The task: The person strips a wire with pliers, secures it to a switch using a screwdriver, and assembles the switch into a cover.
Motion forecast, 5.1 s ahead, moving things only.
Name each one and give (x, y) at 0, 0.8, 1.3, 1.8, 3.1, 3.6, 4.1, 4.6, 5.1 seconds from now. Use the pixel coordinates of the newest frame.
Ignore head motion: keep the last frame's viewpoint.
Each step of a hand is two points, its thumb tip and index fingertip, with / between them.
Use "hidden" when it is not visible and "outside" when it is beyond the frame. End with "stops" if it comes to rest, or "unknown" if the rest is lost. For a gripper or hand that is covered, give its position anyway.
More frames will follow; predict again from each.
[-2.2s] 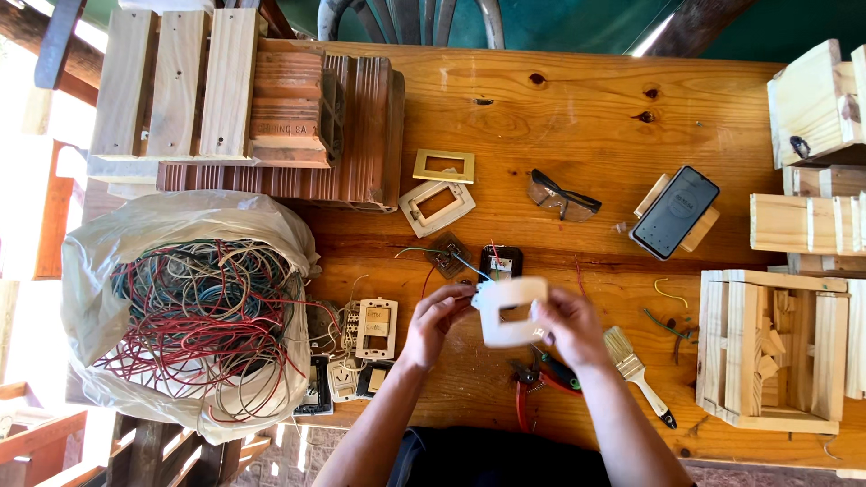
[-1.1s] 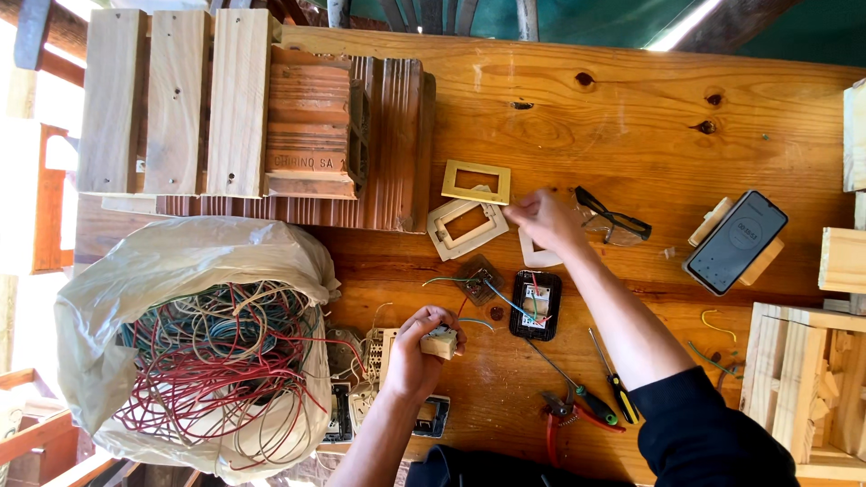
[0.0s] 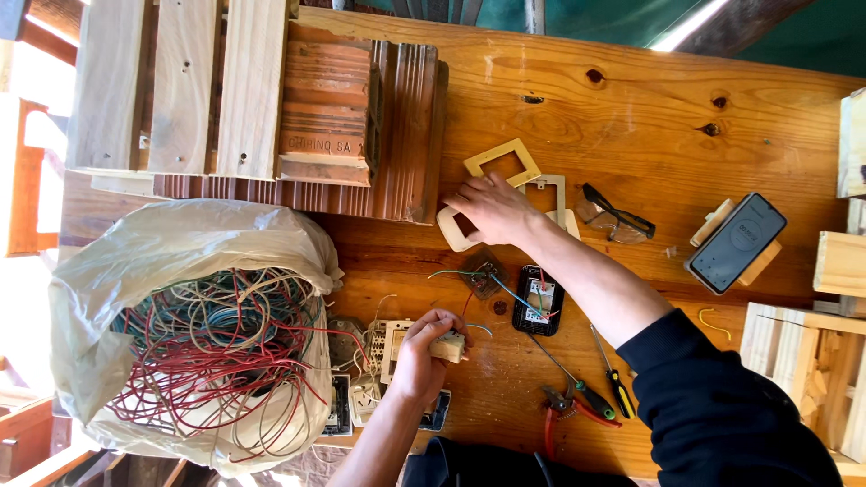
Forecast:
switch module with blue wire: (448, 348) (499, 350) (528, 406) (545, 430) (556, 436) (556, 433) (552, 431) (556, 420) (551, 418)
white rounded cover plate: (467, 223) (501, 360) (529, 406) (543, 420) (558, 428) (554, 424) (549, 420) (550, 408) (545, 402)
left hand: (450, 321)/(456, 329) (443, 335)/(489, 311) (507, 392)/(517, 362) (538, 401)/(546, 391) (562, 444)/(557, 404) (564, 439)/(553, 402) (565, 448)/(520, 359) (513, 428)/(551, 404) (552, 433)/(555, 401)
right hand: (472, 246)/(445, 198) (525, 345)/(519, 335) (565, 398)/(556, 384) (588, 413)/(572, 395) (599, 428)/(587, 420) (596, 420)/(584, 412) (582, 411)/(574, 408) (584, 382)/(567, 380) (581, 385)/(561, 375)

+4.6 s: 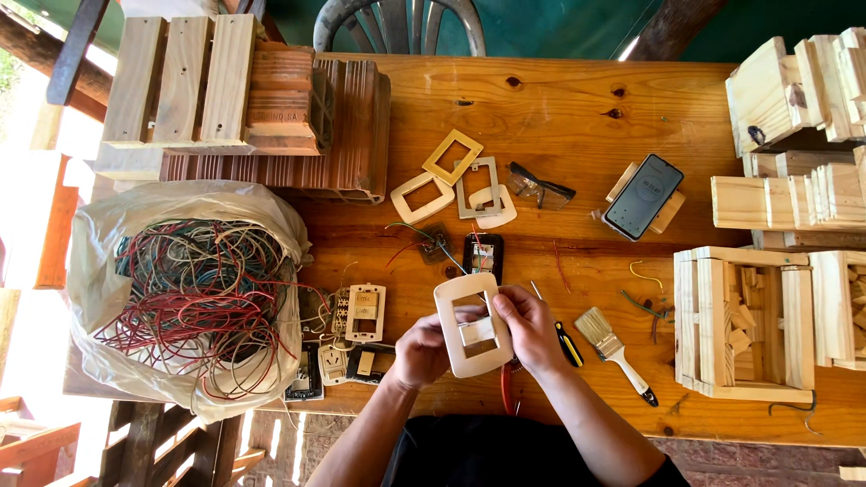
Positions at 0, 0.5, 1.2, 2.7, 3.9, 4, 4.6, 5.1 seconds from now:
switch module with blue wire: (476, 331) (476, 335) (474, 322) (463, 364) (403, 321) (400, 323) (409, 312) (463, 324)
white rounded cover plate: (474, 325) (474, 327) (471, 319) (549, 259) (484, 172) stops
white rounded cover plate: (422, 198) (422, 198) (422, 198) (422, 198) (422, 198) (420, 198) (432, 216) (469, 333)
left hand: (440, 340)/(472, 319) (479, 349)/(477, 318) (477, 335)/(471, 307) (470, 379)/(461, 348) (413, 321)/(418, 314) (409, 321)/(415, 316) (418, 325)/(405, 307) (452, 340)/(450, 320)
right hand: (495, 294)/(484, 298) (500, 305)/(488, 304) (496, 289)/(491, 300) (573, 262)/(566, 263) (440, 218)/(426, 214) (439, 222)/(434, 218) (458, 222)/(446, 216) (495, 317)/(488, 291)

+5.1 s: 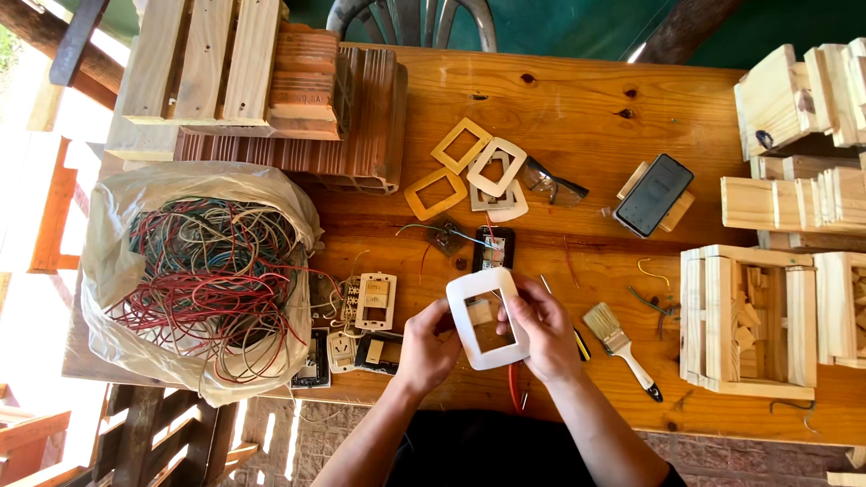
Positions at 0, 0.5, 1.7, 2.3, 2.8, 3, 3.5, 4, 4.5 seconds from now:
switch module with blue wire: (479, 311) (499, 347) (496, 353) (496, 362) (490, 351) (494, 351) (495, 349) (501, 343) (486, 349)
white rounded cover plate: (489, 318) (499, 339) (493, 343) (493, 352) (488, 340) (491, 340) (492, 338) (497, 338) (481, 345)
left hand: (468, 327)/(467, 306) (461, 344)/(486, 354) (486, 345)/(491, 356) (484, 363)/(486, 370) (469, 344)/(480, 325) (480, 344)/(492, 337) (468, 334)/(491, 330) (482, 374)/(498, 341) (494, 364)/(473, 358)
right hand: (513, 303)/(505, 278) (522, 319)/(516, 298) (500, 351)/(500, 326) (515, 351)/(504, 345) (499, 351)/(494, 334) (504, 345)/(500, 334) (510, 337)/(500, 326) (516, 328)/(505, 322) (506, 334)/(491, 337)

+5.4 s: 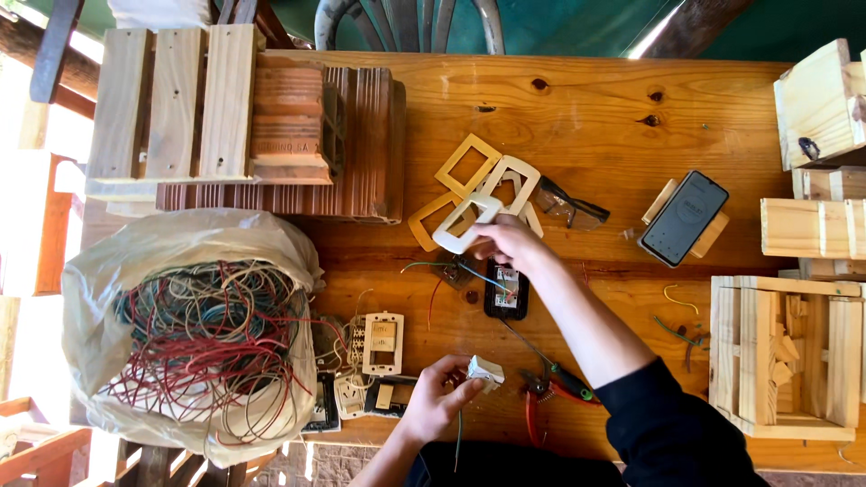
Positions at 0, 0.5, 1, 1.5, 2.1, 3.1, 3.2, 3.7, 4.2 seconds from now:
switch module with blue wire: (486, 371) (474, 337) (471, 331) (469, 323) (513, 349) (542, 283) stops
white rounded cover plate: (509, 187) (507, 183) (507, 180) (488, 171) stops
white rounded cover plate: (467, 223) (440, 219) stops
left hand: (481, 381)/(482, 370) (469, 347)/(470, 338) (465, 341)/(467, 332) (464, 334)/(465, 325) (509, 342)/(505, 337) (507, 381)/(506, 372) (508, 381)/(507, 372) (520, 390)/(522, 362) (534, 412)/(520, 373)
right hand: (473, 231)/(470, 234) (484, 209)/(503, 184) (478, 204)/(499, 187) (465, 199)/(482, 179) (520, 362)/(513, 340) (579, 324)/(582, 307) (586, 341)/(589, 325) (580, 390)/(580, 370) (565, 411)/(583, 376)

